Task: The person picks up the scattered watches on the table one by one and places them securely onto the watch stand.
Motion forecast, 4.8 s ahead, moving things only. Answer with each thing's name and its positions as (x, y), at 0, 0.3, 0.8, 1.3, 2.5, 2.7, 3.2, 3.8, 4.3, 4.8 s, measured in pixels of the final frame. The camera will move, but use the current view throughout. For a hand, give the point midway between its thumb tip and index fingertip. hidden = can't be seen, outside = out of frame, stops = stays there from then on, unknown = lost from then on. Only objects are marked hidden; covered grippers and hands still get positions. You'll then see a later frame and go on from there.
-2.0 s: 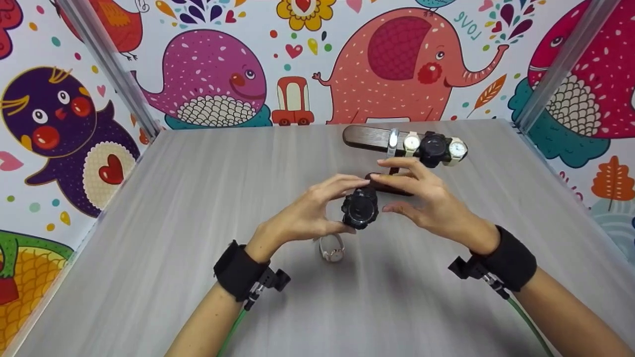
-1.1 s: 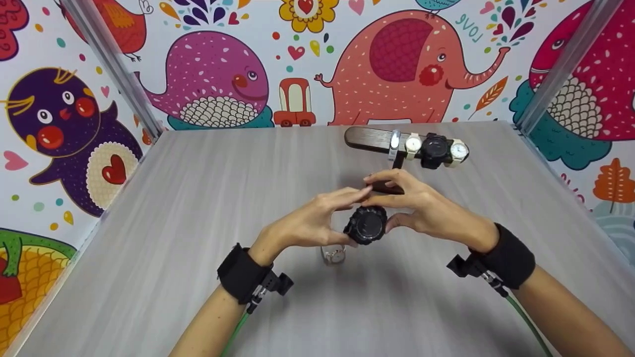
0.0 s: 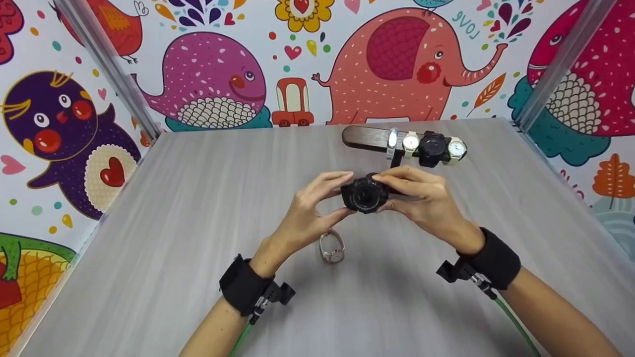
chunky black sports watch: (365, 195) (366, 194) (365, 192) (348, 179) (336, 143) (339, 142) (343, 140) (346, 137) (350, 135) (352, 134)
left hand: (354, 198) (353, 199) (350, 195) (335, 179) (328, 143) (333, 140) (341, 129) (341, 125) (346, 124) (350, 137)
right hand: (376, 198) (377, 197) (377, 197) (404, 179) (449, 157) stops

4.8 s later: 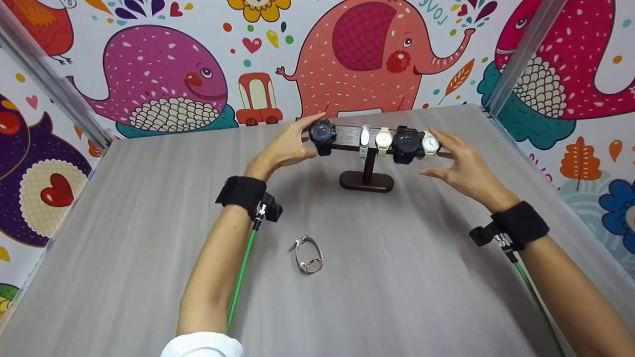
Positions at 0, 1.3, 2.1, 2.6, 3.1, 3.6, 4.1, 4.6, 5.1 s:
chunky black sports watch: (322, 134) (336, 136) (349, 139) stops
left hand: (320, 137) (342, 145) (354, 145) (354, 146) (356, 146) (346, 139) (324, 187) (319, 248) (311, 265)
right hand: (423, 155) (425, 149) (424, 150) (425, 150) (425, 150) (423, 150) (422, 166) (368, 213) (326, 251)

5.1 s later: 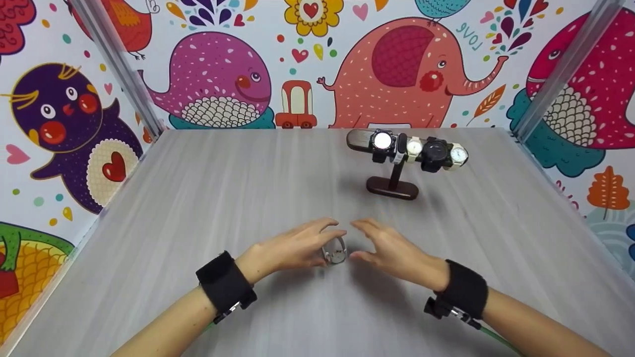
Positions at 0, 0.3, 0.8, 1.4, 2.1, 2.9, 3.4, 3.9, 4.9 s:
slim silver watch with white dial: (334, 251) (335, 251) (333, 249) (338, 233) (350, 217) (353, 226) (352, 224) (357, 199) (356, 197)
left hand: (336, 254) (333, 257) (332, 260) (336, 243) (348, 229) (351, 235) (350, 229) (349, 206) (356, 197)
right hand: (351, 243) (343, 251) (340, 252) (344, 236) (357, 216) (361, 229) (363, 228) (368, 208) (364, 207)

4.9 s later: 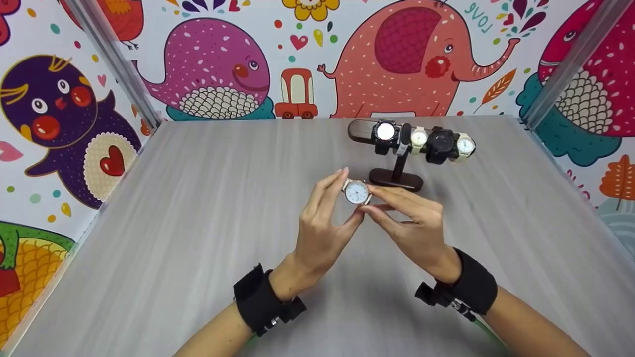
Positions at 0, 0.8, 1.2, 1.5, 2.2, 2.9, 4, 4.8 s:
slim silver watch with white dial: (357, 192) (351, 150) (350, 127) (347, 123) (353, 127) (355, 127) (359, 128) (362, 128)
left hand: (357, 193) (350, 152) (351, 132) (350, 128) (358, 132) (360, 130) (366, 133) (368, 134)
right hand: (365, 203) (414, 161) (459, 144) (464, 150) stops

